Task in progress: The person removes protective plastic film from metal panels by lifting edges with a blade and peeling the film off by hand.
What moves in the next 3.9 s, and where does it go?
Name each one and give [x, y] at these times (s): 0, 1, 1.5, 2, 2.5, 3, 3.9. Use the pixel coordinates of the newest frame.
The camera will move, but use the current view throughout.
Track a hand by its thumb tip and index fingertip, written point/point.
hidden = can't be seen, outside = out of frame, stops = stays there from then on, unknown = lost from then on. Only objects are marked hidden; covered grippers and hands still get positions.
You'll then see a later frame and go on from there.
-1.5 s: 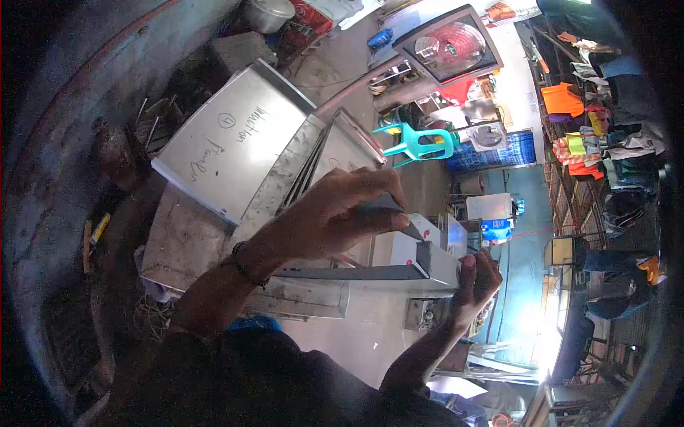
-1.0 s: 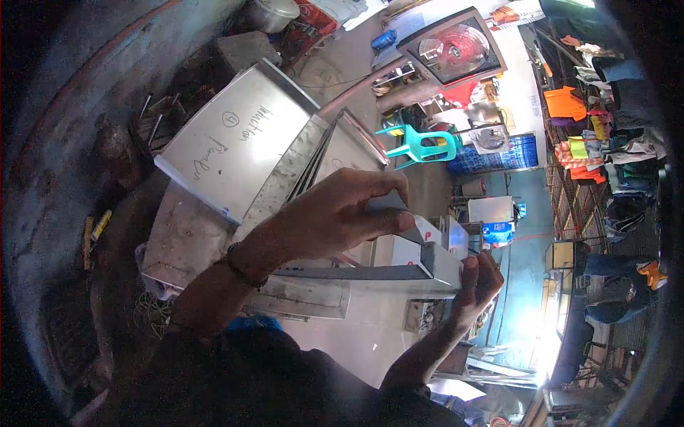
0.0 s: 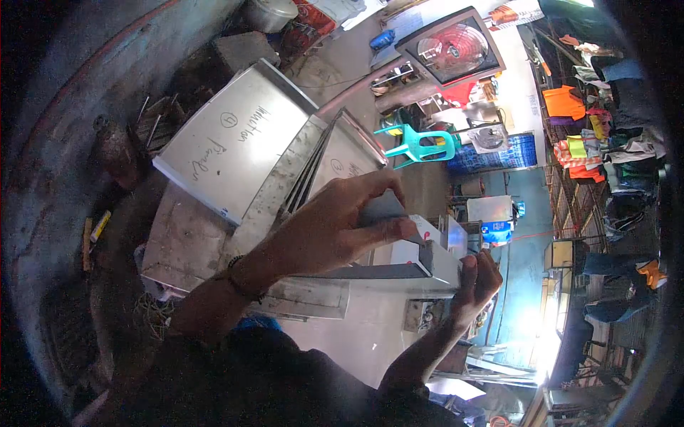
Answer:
small grey metal blade: [387, 213] [390, 218] [387, 222] [386, 220] [384, 229] [383, 223] [386, 228]
left hand: [416, 229]/[397, 220] [415, 239]/[383, 238] [416, 241]/[384, 239] [417, 238]/[387, 237] [412, 246]/[385, 240] [414, 240]/[379, 235] [420, 243]/[383, 241]

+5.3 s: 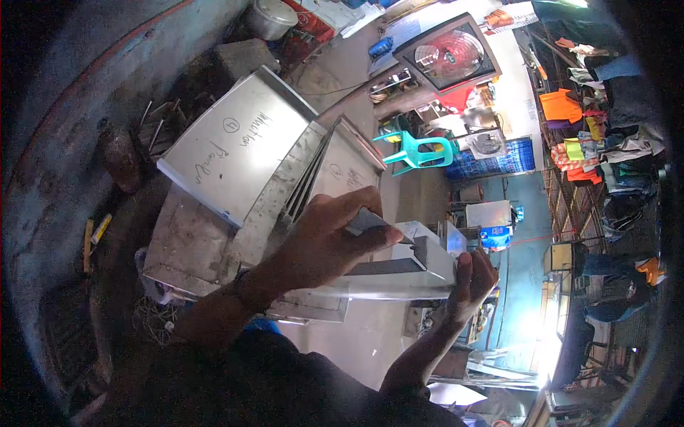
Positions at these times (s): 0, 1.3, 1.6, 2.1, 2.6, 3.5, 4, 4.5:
small grey metal blade: [372, 224] [373, 227] [380, 232] [377, 231] [384, 238] stops
left hand: [403, 234]/[370, 233] [394, 244]/[373, 235] [402, 250]/[383, 241] [394, 247]/[373, 239] [403, 256]/[387, 245] [404, 254]/[387, 240] [405, 278]/[387, 263] [404, 256]/[387, 244]

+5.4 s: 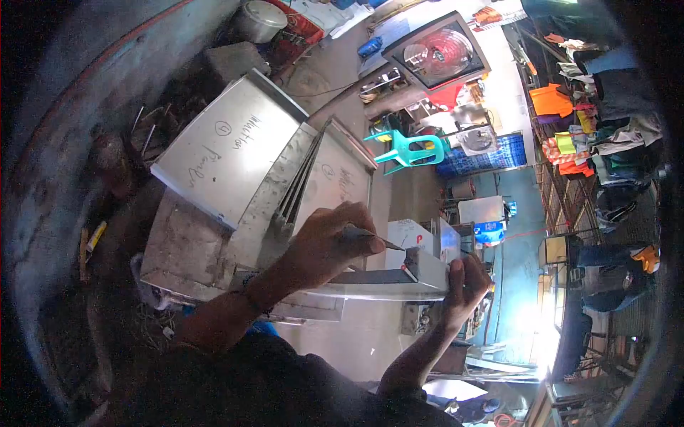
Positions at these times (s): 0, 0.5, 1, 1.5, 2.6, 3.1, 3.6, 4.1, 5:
small grey metal blade: [367, 235] [374, 242] [368, 232] [374, 247] [370, 239] [371, 239] [388, 261] [369, 240] [366, 226]
left hand: [381, 246]/[365, 241] [396, 262]/[383, 250] [388, 245]/[367, 238] [394, 267]/[378, 250] [397, 256]/[370, 243] [395, 256]/[375, 243] [403, 287]/[387, 266] [394, 258]/[375, 243] [386, 226]/[363, 232]
right hand: [456, 256]/[455, 271] [456, 255]/[457, 273] [456, 252]/[457, 272] [457, 254]/[456, 272] [456, 253]/[456, 271] [455, 253]/[457, 270] [455, 252]/[456, 271] [454, 251]/[456, 268] [443, 253]/[452, 225]

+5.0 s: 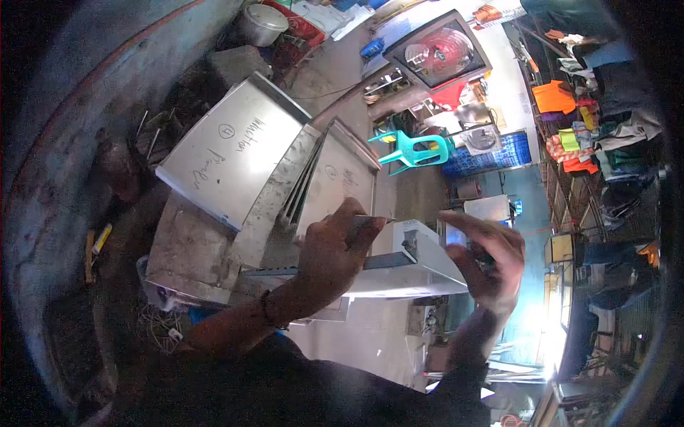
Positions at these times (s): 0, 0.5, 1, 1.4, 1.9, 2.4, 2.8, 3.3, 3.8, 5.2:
strip of protective plastic film: [432, 254] [438, 264] [435, 267] [437, 272] [436, 276] [435, 275] [442, 266] [438, 261] [440, 257] [437, 255]
right hand: [442, 248]/[449, 219] [425, 247]/[418, 238] [429, 257]/[423, 247] [429, 253]/[424, 246] [430, 262]/[429, 254] [430, 265]/[426, 253] [462, 253]/[468, 243] [426, 247]/[427, 234] [430, 243]/[426, 233] [432, 238]/[433, 231]

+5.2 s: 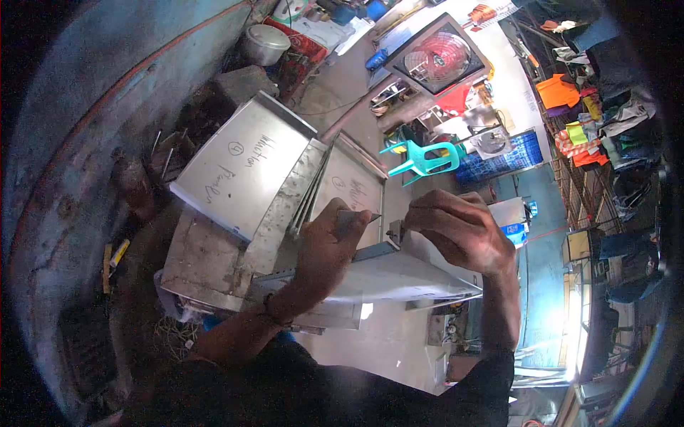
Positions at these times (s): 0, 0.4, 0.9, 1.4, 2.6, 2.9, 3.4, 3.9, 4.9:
strip of protective plastic film: [423, 249] [418, 250] [412, 248] [408, 246] [408, 246] [407, 244] [413, 245] [421, 242] [414, 239]
right hand: [418, 233]/[415, 224] [416, 235]/[410, 223] [409, 246]/[413, 233] [410, 256]/[410, 242] [410, 263]/[413, 246] [410, 254]/[410, 238] [411, 256]/[417, 246] [419, 249]/[426, 240] [416, 233]/[432, 235]

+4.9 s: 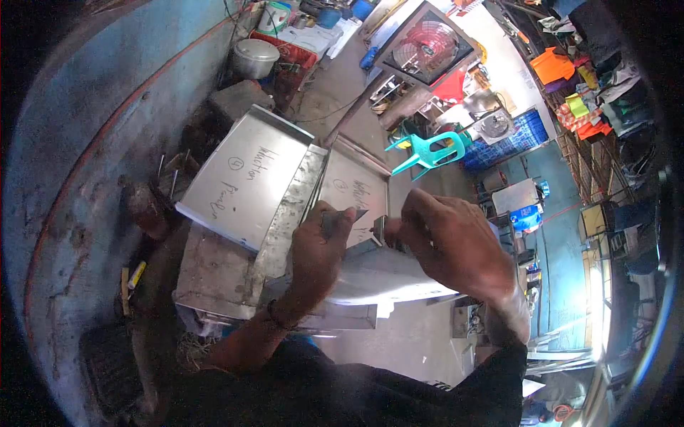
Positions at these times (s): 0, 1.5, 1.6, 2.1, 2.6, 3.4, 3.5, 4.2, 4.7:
stainless steel panel with folded edges: [376, 275] [381, 277] [382, 276] [378, 275] [379, 278] [403, 278] [393, 276] [362, 263] [352, 262]
small grey metal blade: [340, 218] [344, 224] [344, 223] [343, 219] [342, 221] [338, 217] [325, 217] [268, 197] [257, 190]
strip of protective plastic film: [401, 233] [405, 231] [407, 232] [402, 234] [428, 245] [473, 257] [477, 259] [478, 250] [475, 267]
left hand: [351, 212]/[341, 228] [358, 221]/[345, 232] [356, 218]/[343, 229] [354, 213]/[344, 229] [353, 217]/[344, 232] [348, 210]/[342, 227] [335, 211]/[334, 217] [283, 196]/[293, 187] [260, 198]/[264, 185]
right hand: [401, 227]/[419, 226] [402, 226]/[405, 221] [400, 226]/[406, 224] [402, 233]/[416, 238] [437, 234]/[436, 244] [508, 250]/[506, 259] [515, 251]/[515, 260] [526, 249]/[522, 245] [534, 269]/[530, 274]

